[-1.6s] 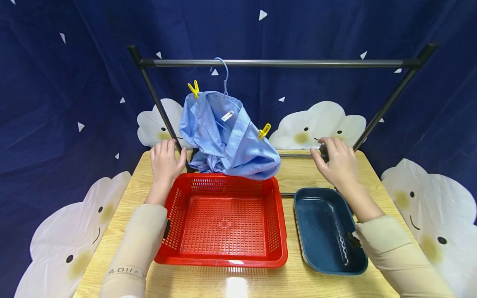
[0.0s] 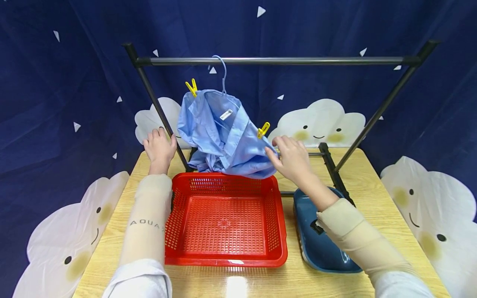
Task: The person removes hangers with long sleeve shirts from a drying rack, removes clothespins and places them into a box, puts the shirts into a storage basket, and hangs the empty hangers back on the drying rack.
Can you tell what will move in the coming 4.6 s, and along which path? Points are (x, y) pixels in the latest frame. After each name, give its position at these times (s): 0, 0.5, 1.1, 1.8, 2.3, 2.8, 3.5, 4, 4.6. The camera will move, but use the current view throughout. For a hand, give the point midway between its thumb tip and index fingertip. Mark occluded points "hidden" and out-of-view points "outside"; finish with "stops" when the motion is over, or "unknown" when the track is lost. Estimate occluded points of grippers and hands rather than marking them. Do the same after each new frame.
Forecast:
light blue long sleeve shirt: (226, 137) (225, 137) (226, 137) (226, 138) (229, 133) (233, 130) (236, 134) (236, 139) (238, 146)
light blue hanger: (224, 91) (224, 91) (225, 91) (225, 91) (230, 85) (240, 80) (244, 87) (243, 100) (243, 115)
yellow clothespin: (263, 130) (263, 130) (264, 129) (267, 127) (274, 123) (282, 122) (291, 128) (294, 135) (296, 146)
yellow clothespin: (192, 88) (192, 88) (192, 88) (193, 91) (196, 81) (202, 75) (201, 79) (198, 94) (195, 111)
right hand: (272, 147) (271, 147) (272, 146) (276, 142) (280, 140) (287, 136) (297, 142) (300, 147) (302, 154)

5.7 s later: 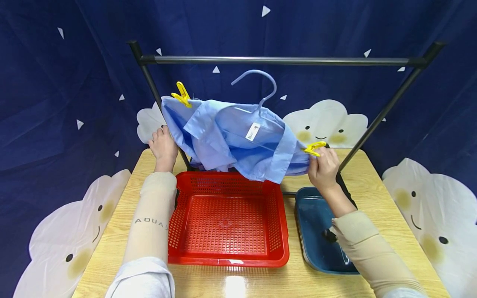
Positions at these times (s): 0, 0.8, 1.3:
light blue hanger: (259, 108) (268, 101) hidden
yellow clothespin: (314, 149) (325, 151) hidden
yellow clothespin: (183, 95) (170, 79) hidden

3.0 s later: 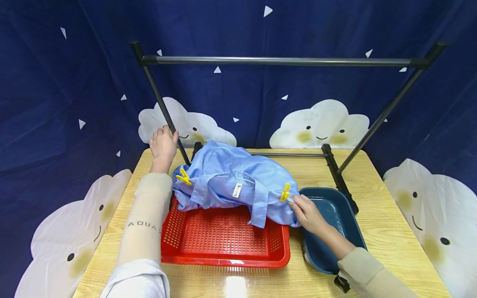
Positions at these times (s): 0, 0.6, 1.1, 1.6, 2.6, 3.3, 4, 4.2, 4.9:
left hand: (175, 130) (175, 133) (175, 146) (176, 163) (182, 184) (180, 186) (176, 188) (175, 189) (172, 189)
right hand: (292, 205) (292, 205) (293, 204) (293, 203) (293, 200) (292, 200) (292, 201) (291, 203) (293, 181)

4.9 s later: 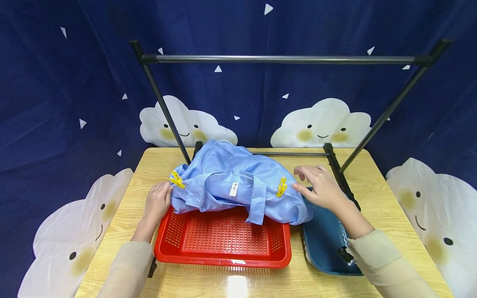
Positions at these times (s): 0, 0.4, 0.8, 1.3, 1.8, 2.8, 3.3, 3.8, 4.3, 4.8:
yellow clothespin: (282, 187) (282, 187) (281, 189) (280, 190) (281, 191) (312, 181) (331, 188) (332, 202) (331, 216) hidden
right hand: (294, 180) (286, 183) (283, 188) (283, 191) (285, 190) (315, 179) (330, 191) (331, 201) (327, 205) (324, 207)

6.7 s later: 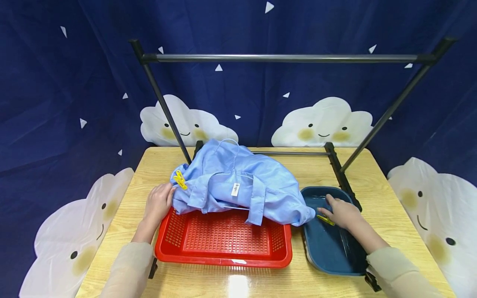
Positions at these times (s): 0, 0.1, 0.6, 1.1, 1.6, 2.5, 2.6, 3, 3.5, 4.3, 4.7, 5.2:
yellow clothespin: (180, 180) (180, 180) (180, 180) (180, 180) (180, 180) (180, 180) (180, 180) (179, 179) (178, 177) (176, 177) (176, 174) (179, 169)
right hand: (324, 205) (323, 200) (299, 172) (261, 166) (228, 171) (187, 174) (185, 175) (180, 175) (178, 176) (177, 180) (176, 177) (179, 172)

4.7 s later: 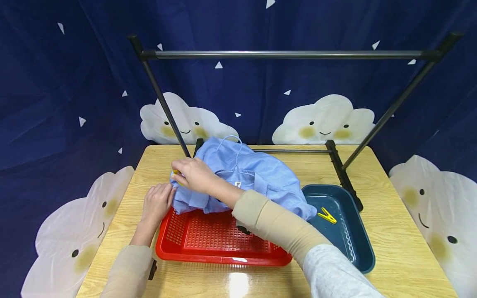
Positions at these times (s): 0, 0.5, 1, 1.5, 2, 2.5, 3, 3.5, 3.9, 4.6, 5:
light blue long sleeve shirt: (240, 178) (242, 175) (232, 192) (231, 185) (236, 180) stops
light blue hanger: (237, 168) (236, 167) (237, 145) (235, 140) (236, 168) stops
yellow clothespin: (176, 172) (179, 167) (194, 162) (218, 163) (249, 161) (279, 162) (308, 177) (322, 193) (324, 204) (323, 217) (322, 220)
right hand: (176, 175) (179, 170) (194, 165) (217, 164) (248, 161) (277, 163) (306, 176) (320, 194) (322, 205) (322, 217) (321, 220)

